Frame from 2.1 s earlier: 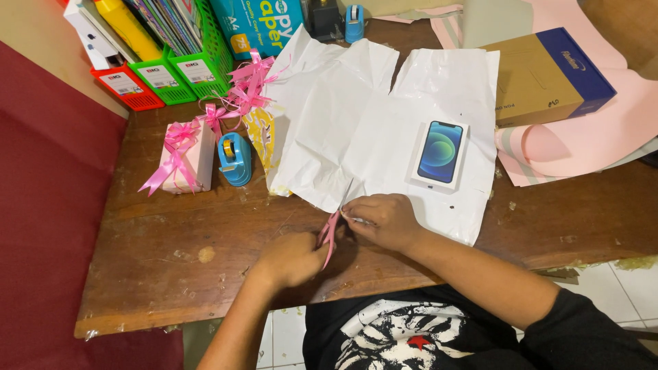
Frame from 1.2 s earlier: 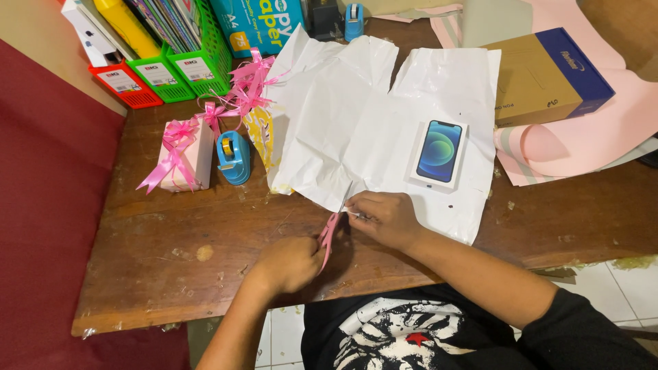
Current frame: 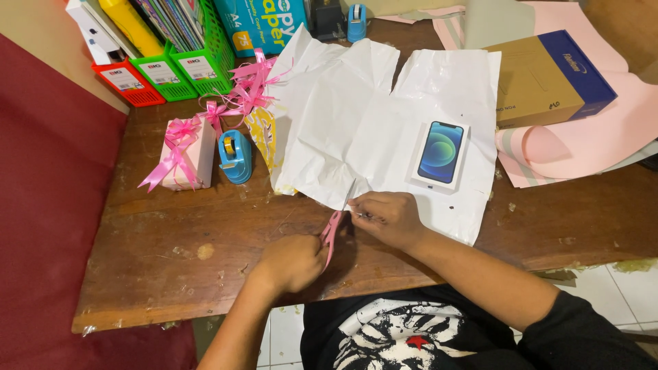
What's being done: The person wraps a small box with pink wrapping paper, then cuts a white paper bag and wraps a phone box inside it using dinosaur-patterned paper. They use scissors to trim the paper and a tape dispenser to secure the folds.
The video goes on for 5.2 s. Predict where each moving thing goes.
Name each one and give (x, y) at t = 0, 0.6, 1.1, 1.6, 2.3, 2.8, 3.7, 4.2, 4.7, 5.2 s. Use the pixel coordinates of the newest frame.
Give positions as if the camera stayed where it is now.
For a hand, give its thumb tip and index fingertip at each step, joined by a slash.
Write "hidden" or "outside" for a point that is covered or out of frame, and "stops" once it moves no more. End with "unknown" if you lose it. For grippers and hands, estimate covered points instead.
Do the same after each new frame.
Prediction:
left hand: (327, 245)/(313, 263) (327, 246)/(310, 263) (327, 254)/(308, 269) (334, 256)/(313, 270) (334, 256)/(316, 269) (333, 253)/(317, 265) (322, 248)/(307, 246) (323, 250)/(312, 249) stops
right hand: (353, 212)/(356, 209) (352, 214)/(358, 213) (353, 213)/(356, 195) (357, 200)/(358, 196) (355, 200)/(358, 198) (354, 204)/(356, 199) (354, 201)/(356, 196) (352, 202)/(356, 197) (352, 204)/(354, 197) (350, 208)/(351, 200)

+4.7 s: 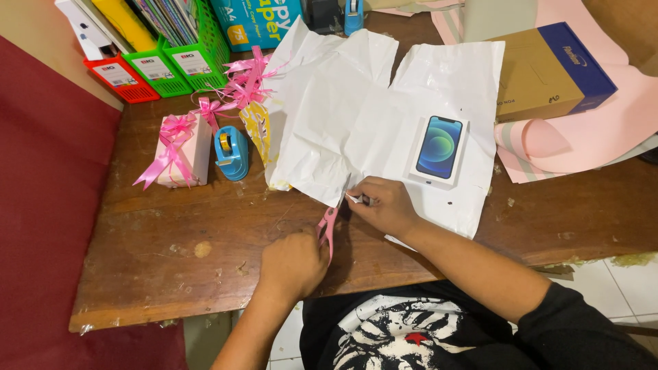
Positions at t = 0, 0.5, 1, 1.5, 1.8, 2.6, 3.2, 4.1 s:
pink-handled scissors: (330, 218) (330, 214) (333, 211) (335, 207) (337, 203) (339, 193) (341, 189) (339, 181)
left hand: (325, 241)/(313, 244) (324, 239)/(311, 243) (329, 233)/(315, 238) (331, 225)/(319, 230) (331, 223)/(319, 230) (338, 206)/(325, 226) (338, 197)/(332, 214) (341, 190)/(334, 202)
right hand: (349, 198)/(351, 192) (347, 203)/(348, 195) (347, 202)/(349, 196) (347, 205)/(350, 199) (348, 208)/(350, 203) (353, 211)/(352, 204) (352, 213)/(352, 205) (346, 216)/(348, 211)

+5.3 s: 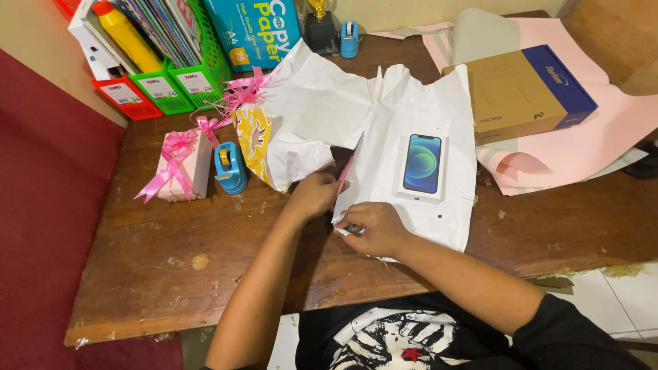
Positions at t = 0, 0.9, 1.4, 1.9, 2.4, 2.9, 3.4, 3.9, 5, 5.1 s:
pink-handled scissors: (344, 173) (356, 151) (359, 140) (359, 132) (361, 135) (359, 138) (366, 124) (358, 151) (308, 232) (308, 232)
left hand: (347, 183)/(338, 196) (355, 162)/(344, 169) (359, 153)/(350, 151) (359, 146)/(347, 157) (357, 151)/(348, 163) (356, 149)/(351, 159) (363, 138)/(353, 152) (347, 174)/(340, 188) (283, 184)/(283, 174) (278, 174)/(273, 164)
right hand: (340, 231)/(342, 228) (339, 233)/(341, 233) (338, 235)/(340, 234) (338, 235)/(340, 234) (342, 237)/(344, 234) (344, 239)/(344, 234) (343, 240)/(342, 233) (338, 229)/(348, 222) (363, 184)/(358, 189) (369, 175)/(360, 180)

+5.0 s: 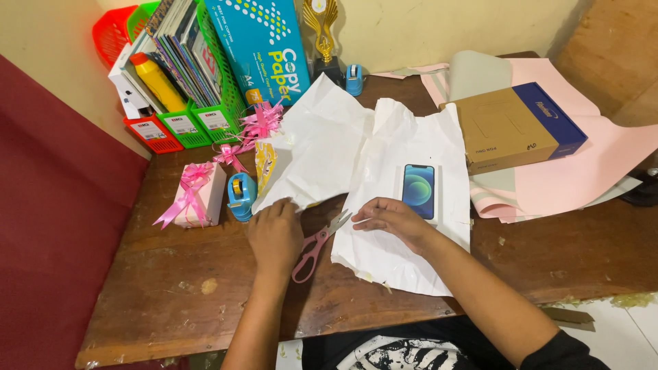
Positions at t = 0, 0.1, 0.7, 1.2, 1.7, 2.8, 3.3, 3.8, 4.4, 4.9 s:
yellow dinosaur paper offcut: (313, 146) (313, 139) (335, 97) (396, 111) (393, 126) (85, 186) (53, 226) outside hidden hidden
left hand: (292, 210)/(292, 200) (286, 200)/(282, 191) (210, 187)/(214, 182) (294, 188)/(270, 163) (376, 218)/(356, 182) (37, 240)/(10, 211) (18, 292)/outside outside (182, 303)/(169, 297) (144, 355)/(134, 351)
right hand: (366, 210)/(361, 214) (372, 201)/(364, 206) (412, 174)/(377, 169) (419, 177)/(405, 164) (394, 199)/(386, 179) (394, 178)/(372, 176) (382, 190)/(358, 190) (371, 189)/(348, 193) (375, 187)/(351, 194) (379, 184)/(352, 190)

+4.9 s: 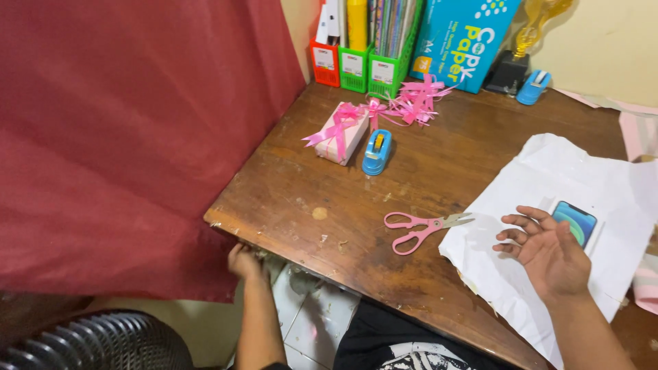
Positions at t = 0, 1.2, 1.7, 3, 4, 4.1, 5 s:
white phone box: (574, 223) (580, 239) (578, 242) (577, 241) (558, 253) (558, 254) (563, 260)
white-backed dinosaur wrapping paper sheet: (540, 200) (563, 240) (563, 248) (571, 212) (574, 217) stops
left hand: (247, 246)/(242, 239) (537, 259)/(538, 235) (522, 251)/(525, 229) (506, 238)/(503, 199) (525, 264)/(543, 224) (523, 271)/(539, 224) (538, 291)/(564, 243)
right hand: (569, 221)/(518, 210) (549, 247)/(598, 225) (557, 260)/(621, 229) (581, 277)/(593, 225) (564, 282)/(564, 239) (570, 279)/(573, 238) (566, 283)/(571, 250)

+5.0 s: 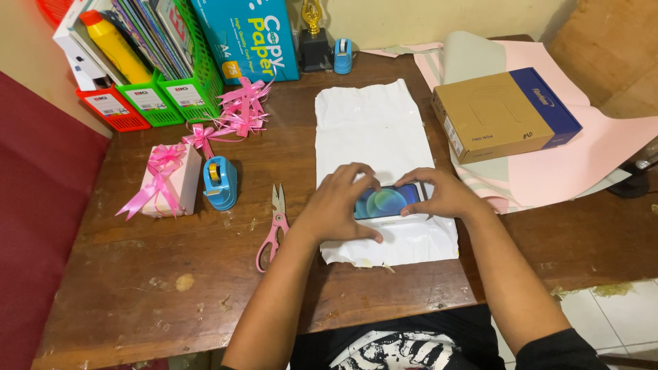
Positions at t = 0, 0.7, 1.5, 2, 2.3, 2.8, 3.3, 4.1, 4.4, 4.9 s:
white phone box: (389, 202) (387, 202) (395, 205) (394, 193) (394, 193) (394, 193) (392, 193) (387, 189) stops
left hand: (379, 243)/(377, 192) (383, 280)/(378, 248) (375, 219)/(374, 212) (371, 209)/(370, 200) (369, 206)/(368, 199) (368, 203)/(367, 198) (370, 204)/(369, 199) (367, 200)/(353, 196) (368, 199)/(353, 193) (359, 209)/(344, 207)
right hand: (404, 217)/(398, 188) (404, 220)/(399, 205) (421, 219)/(400, 209) (440, 213)/(435, 207) (443, 193)/(436, 196) (446, 204)/(451, 203) (399, 214)/(399, 181) (405, 199)/(407, 172) (406, 207)/(409, 180) (406, 205)/(409, 180)

